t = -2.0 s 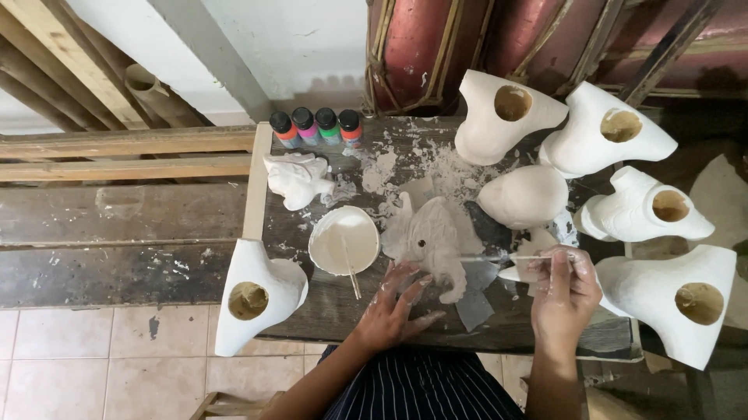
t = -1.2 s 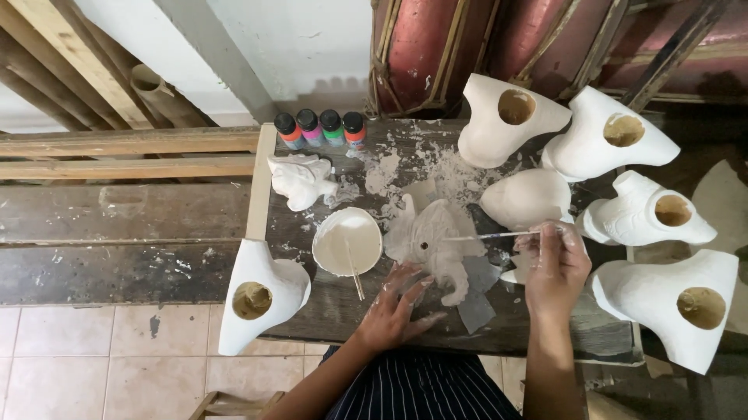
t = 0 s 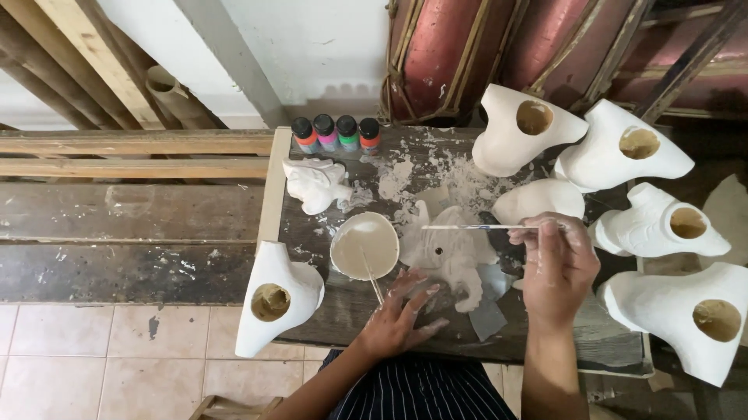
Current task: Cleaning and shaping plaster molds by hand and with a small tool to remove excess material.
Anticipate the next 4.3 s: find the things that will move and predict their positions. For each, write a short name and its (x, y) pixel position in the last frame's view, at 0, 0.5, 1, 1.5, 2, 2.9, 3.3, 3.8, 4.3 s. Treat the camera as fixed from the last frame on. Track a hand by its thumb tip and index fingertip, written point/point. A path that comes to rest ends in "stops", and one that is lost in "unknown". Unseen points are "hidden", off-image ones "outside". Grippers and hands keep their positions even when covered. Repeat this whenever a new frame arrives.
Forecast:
thin paintbrush with blue band: (491, 226) (488, 230) (486, 234) (466, 237) (466, 243) (466, 229) (469, 221) (458, 210) (464, 218)
left hand: (448, 324)/(434, 289) (423, 322)/(417, 295) (415, 331)/(411, 300) (415, 330)/(406, 296) (414, 329)/(405, 298) (414, 326)/(409, 295) (413, 324)/(410, 295) stops
right hand: (546, 226)/(535, 223) (387, 244)/(373, 244) (535, 226)/(522, 232) (492, 228)/(482, 232) (488, 238)/(479, 238) (489, 220)/(481, 222) (490, 210)/(480, 216) (487, 202)/(479, 200) (477, 208)/(472, 210)

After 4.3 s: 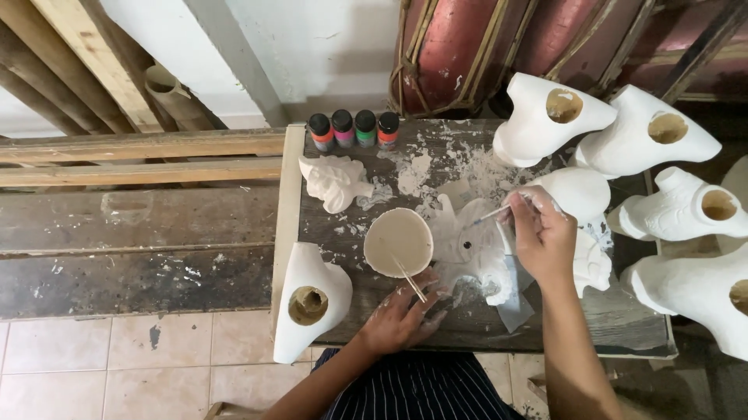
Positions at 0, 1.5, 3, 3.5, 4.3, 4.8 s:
thin paintbrush with blue band: (498, 211) (497, 206) (504, 208) (523, 200) (541, 197) (496, 208)
left hand: (445, 316)/(440, 290) (444, 307)/(442, 288) (438, 307)/(439, 286) (437, 307)/(441, 284) (449, 299)/(446, 283) (449, 297)/(442, 288)
right hand: (512, 201)/(505, 202) (514, 184)/(505, 191) (531, 188)/(520, 187) (550, 185)/(535, 196) (582, 188)/(572, 184) (531, 195)/(516, 187)

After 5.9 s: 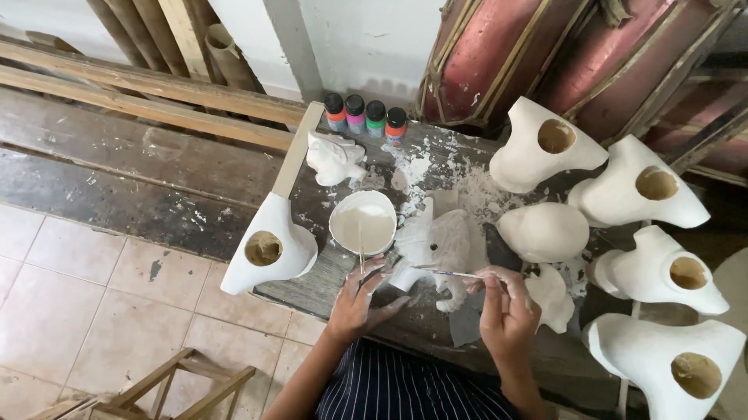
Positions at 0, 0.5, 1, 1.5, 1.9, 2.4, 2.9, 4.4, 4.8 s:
thin paintbrush with blue band: (458, 274) (451, 288) (438, 290) (440, 290) (423, 291) (436, 269) (415, 275) (447, 276) (438, 282)
left hand: (406, 295)/(386, 272) (395, 298)/(379, 276) (388, 293)/(378, 276) (384, 290)/(374, 281) stops
right hand: (490, 280)/(482, 274) (471, 300)/(468, 288) (472, 307)/(470, 296) (469, 304)/(465, 293) (449, 300)/(441, 294) (464, 276)/(460, 272) (434, 277)/(428, 276) (475, 283)/(471, 275) (465, 291)/(459, 282)

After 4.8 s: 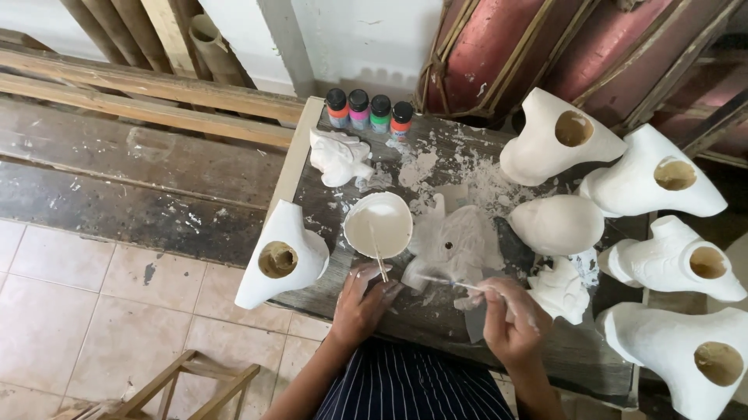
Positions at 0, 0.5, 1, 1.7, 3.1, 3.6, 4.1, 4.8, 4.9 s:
thin paintbrush with blue band: (462, 285) (455, 283) (447, 277) (465, 271) (491, 287) (512, 275) (507, 274) (518, 260) (502, 268)
right hand: (490, 293)/(484, 284) (478, 291)/(472, 281) (475, 281)/(465, 275) (503, 280)/(500, 271) (529, 294)/(524, 283) (553, 276)/(542, 272) (545, 277)/(536, 271) (573, 267)/(556, 264) (553, 265)/(538, 267)

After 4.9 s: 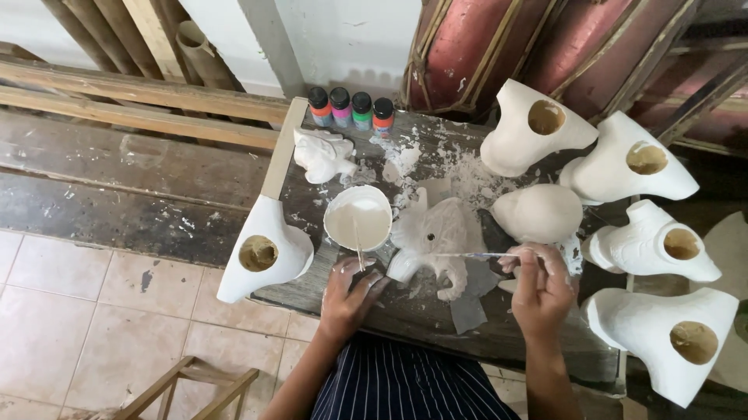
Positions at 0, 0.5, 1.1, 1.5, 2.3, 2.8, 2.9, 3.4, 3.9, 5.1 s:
thin paintbrush with blue band: (479, 254) (482, 272) (495, 266) (473, 289) (499, 259) (499, 250) (492, 254) (510, 239) (502, 244) (497, 233)
right hand: (528, 250)/(513, 252) (523, 271)/(513, 266) (536, 265)/(527, 261) (501, 299)/(492, 296) (547, 268)/(540, 263) (545, 254)/(525, 255) (546, 257)/(527, 260) (559, 248)/(549, 248) (554, 243)/(536, 252) (549, 225)/(533, 230)

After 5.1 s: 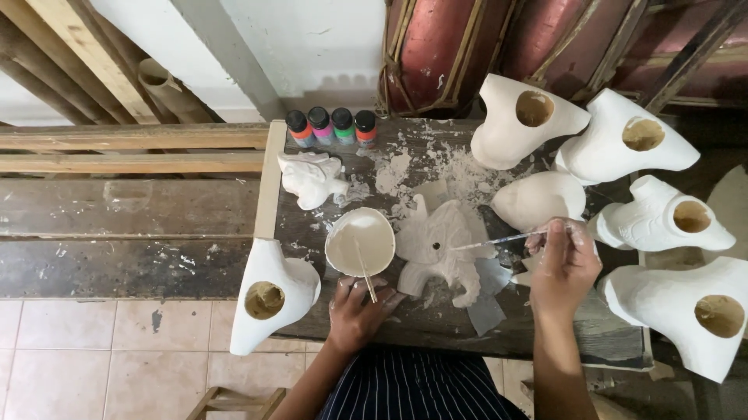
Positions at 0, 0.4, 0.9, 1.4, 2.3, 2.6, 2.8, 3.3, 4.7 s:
thin paintbrush with blue band: (505, 239) (505, 231) (498, 259) (509, 255) (514, 258) (518, 262) (519, 239) (515, 252) (464, 234)
right hand: (556, 224)/(541, 231) (557, 225)/(543, 230) (540, 253)/(534, 247) (563, 256)/(549, 259) (564, 256)/(555, 257) (553, 258)/(542, 257) (568, 237)/(555, 242) (556, 250)/(549, 244) (487, 207)/(478, 226)

